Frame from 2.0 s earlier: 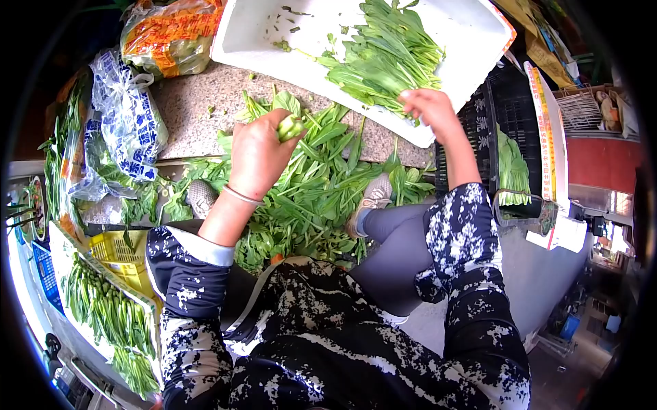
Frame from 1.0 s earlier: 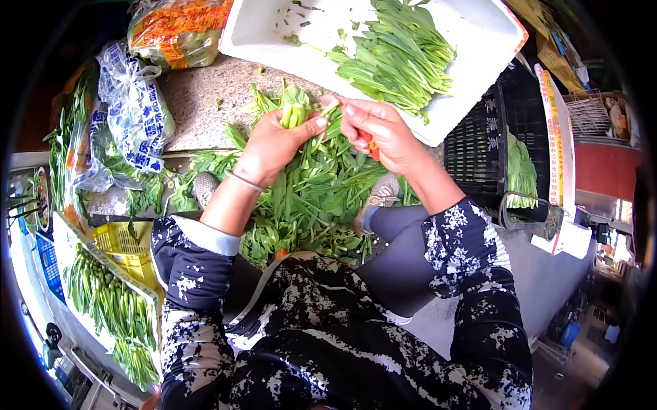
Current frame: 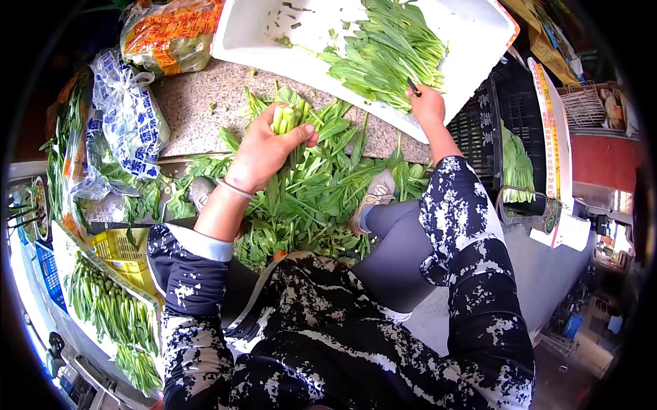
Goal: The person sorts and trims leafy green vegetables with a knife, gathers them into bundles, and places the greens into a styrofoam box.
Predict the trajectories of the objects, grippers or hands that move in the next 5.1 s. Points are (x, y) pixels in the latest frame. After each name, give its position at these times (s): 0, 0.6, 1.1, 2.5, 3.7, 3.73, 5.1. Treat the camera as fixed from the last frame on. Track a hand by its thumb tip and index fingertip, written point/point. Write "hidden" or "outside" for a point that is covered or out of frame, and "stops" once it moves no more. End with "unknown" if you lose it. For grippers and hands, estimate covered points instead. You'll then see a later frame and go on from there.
small knife with orange handle: (413, 87) (367, 111) (364, 128) hidden (421, 88) (423, 88) hidden
bundle of leafy greens: (284, 121) (305, 136) (289, 128) (284, 130) (273, 130) (273, 129) (297, 134)
left hand: (313, 128)/(308, 118) (317, 136)/(308, 124) (322, 132)/(323, 126) (309, 129)/(309, 126) (299, 129)/(297, 125) (299, 129)/(297, 125) (324, 139)/(330, 123)
right hand: (406, 92)/(413, 93) (347, 122)/(347, 115) (343, 105)/(332, 111) (401, 105)/(409, 97) (404, 90)/(411, 86) (405, 87)/(410, 83) (343, 122)/(332, 113)

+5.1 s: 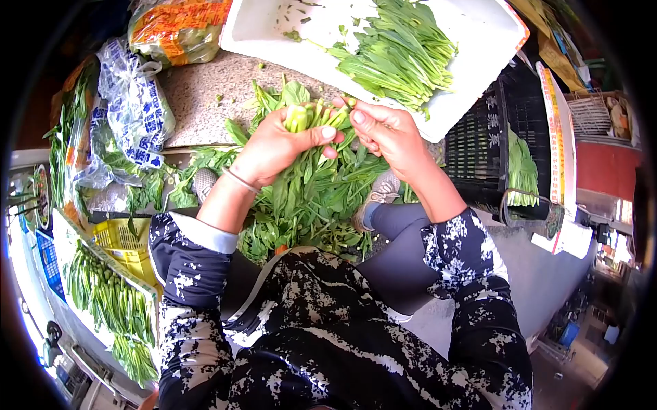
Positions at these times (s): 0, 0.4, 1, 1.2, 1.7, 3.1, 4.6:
small knife with orange handle: hidden (417, 87) (419, 88) (420, 89) (372, 140) (363, 138) (423, 81)
bundle of leafy greens: (306, 125) (301, 129) (285, 120) (288, 112) (297, 123) (288, 145) (281, 117)
left hand: (333, 131)/(339, 115) (323, 133)/(324, 122) (312, 122)/(311, 118) (310, 119)/(301, 111) (326, 125)/(316, 113) (285, 92)/(294, 93) (306, 114)/(300, 106)
right hand: (353, 115)/(341, 106) (412, 90)/(413, 89) (401, 93)/(406, 85) (397, 87)/(398, 78) (344, 99)/(337, 107) (342, 103)/(324, 103) (418, 92)/(422, 87)

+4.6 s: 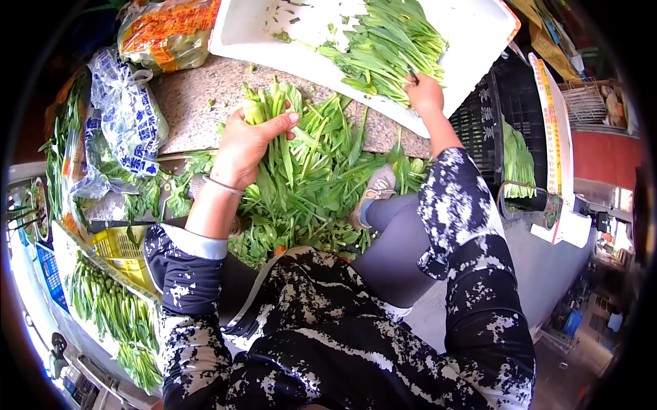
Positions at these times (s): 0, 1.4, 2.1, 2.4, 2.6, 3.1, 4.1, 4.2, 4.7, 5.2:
small knife with orange handle: (414, 77) hidden (414, 71) (353, 111) (349, 102) (361, 146) (359, 98) (354, 108) hidden hidden
bundle of leafy greens: (271, 121) (285, 129) (284, 121) (303, 125) (287, 129) (279, 129) (292, 117) (295, 120) (286, 128) (283, 141)
left hand: (296, 117)/(290, 109) (308, 135)/(300, 122) (310, 131)/(302, 114) (314, 137)/(304, 116) (311, 125)/(308, 115) (301, 118)/(298, 110) (312, 127)/(298, 110) (319, 134)/(305, 113) (305, 128)/(298, 112) (297, 124)/(299, 108)
right hand: (410, 88)/(413, 83) (328, 126)/(332, 140) (402, 77)/(408, 77) (330, 120)/(329, 115) (328, 101)/(322, 111) (326, 108)/(313, 105) (338, 110)/(338, 98) (330, 113)/(329, 103) (319, 110)/(315, 122) (352, 112)/(357, 111)

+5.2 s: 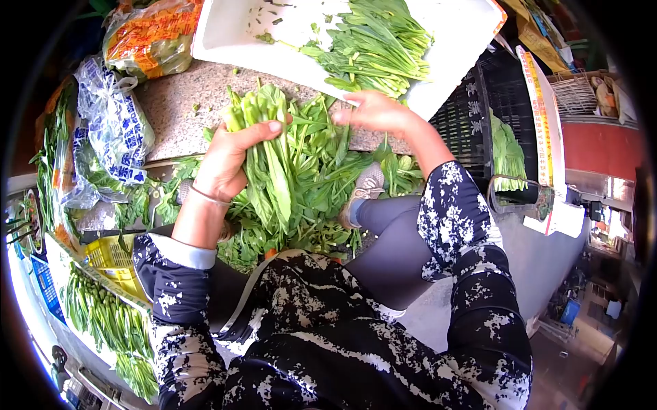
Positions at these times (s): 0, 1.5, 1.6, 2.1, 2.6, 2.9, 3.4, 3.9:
small knife with orange handle: hidden (463, 81) (444, 94) (365, 103) (355, 145) (335, 112) (348, 120) (348, 118)
bundle of leafy greens: (264, 143) (271, 135) (275, 140) (291, 147) (284, 136) (288, 132) (278, 141) (272, 154)
left hand: (277, 125)/(280, 110) (290, 131)/(290, 115) (298, 138)/(301, 115) (310, 162)/(319, 130) (305, 146)/(301, 117) (304, 146)/(301, 112) (298, 149)/(297, 121) (294, 158)/(296, 128)
right hand: (335, 110)/(341, 109) (439, 67)/(436, 66) (413, 85)/(412, 82) (335, 115)/(334, 115) (331, 106)/(316, 97) (318, 117)/(314, 97) (322, 118)/(317, 100) (318, 118)/(317, 111)

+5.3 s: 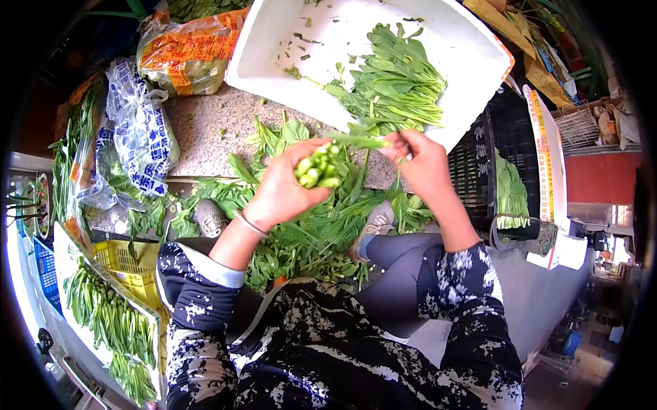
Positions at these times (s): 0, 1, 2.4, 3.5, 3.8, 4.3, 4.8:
small knife with orange handle: hidden hidden hidden hidden hidden (465, 151) (387, 161)
bundle of leafy greens: (318, 169) (315, 187) (99, 377) hidden hidden hidden hidden
leafy green stalk: hidden hidden hidden hidden hidden (414, 108) (316, 136)
left hand: (324, 183)/(328, 159) (333, 198)/(338, 167) (96, 357)/(89, 349) (142, 250)/(128, 229) (299, 170)/(303, 152) (317, 160)/(321, 142) (312, 140)/(313, 140)
right hand: (386, 150)/(391, 138) (373, 159)/(367, 141) (376, 165)/(384, 157) (436, 141)/(433, 136) (441, 127)/(438, 125) (445, 141)/(444, 137) (364, 155)/(359, 154)

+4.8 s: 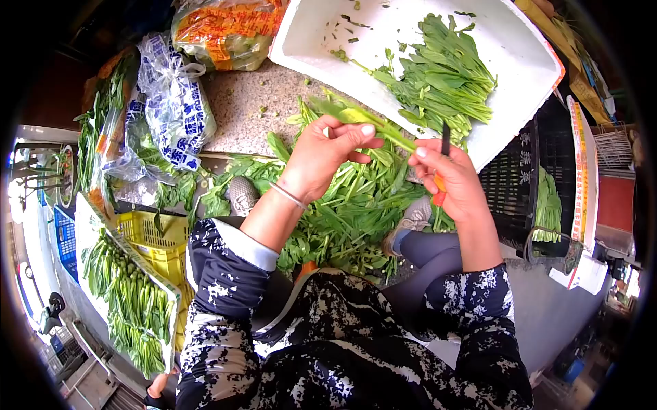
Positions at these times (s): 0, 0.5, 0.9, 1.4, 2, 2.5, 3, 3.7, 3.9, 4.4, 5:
small knife with orange handle: (443, 159) (441, 157) (431, 167) hidden hidden hidden hidden (445, 160) (430, 169) (418, 193) hidden
leafy green stalk: (372, 123) (406, 95) (381, 135) (371, 135) (347, 151) (382, 202) (351, 140) (361, 151) (347, 141) (342, 142) (365, 157)
leafy green stalk: hidden hidden hidden hidden hidden hidden hidden (391, 159) (361, 173) (352, 179) (353, 199)
left hand: (368, 127)/(369, 126) (368, 138)/(364, 135) (378, 140)/(368, 122) (376, 150)/(370, 151) (372, 160)/(373, 149) (384, 195)/(387, 179) (365, 151)/(365, 150) (388, 176)/(385, 153) (378, 162)/(375, 153) (372, 158)/(371, 162) (373, 175)/(372, 169)
right hand: (421, 150)/(414, 147) (418, 143)/(414, 141) (405, 161)/(407, 156) (385, 184)/(383, 165) (396, 171)/(396, 181) (410, 154)/(409, 158) (474, 102)/(479, 96) (424, 147)/(422, 159) (432, 136)/(413, 155) (401, 155)/(385, 158) (393, 159)/(385, 161)

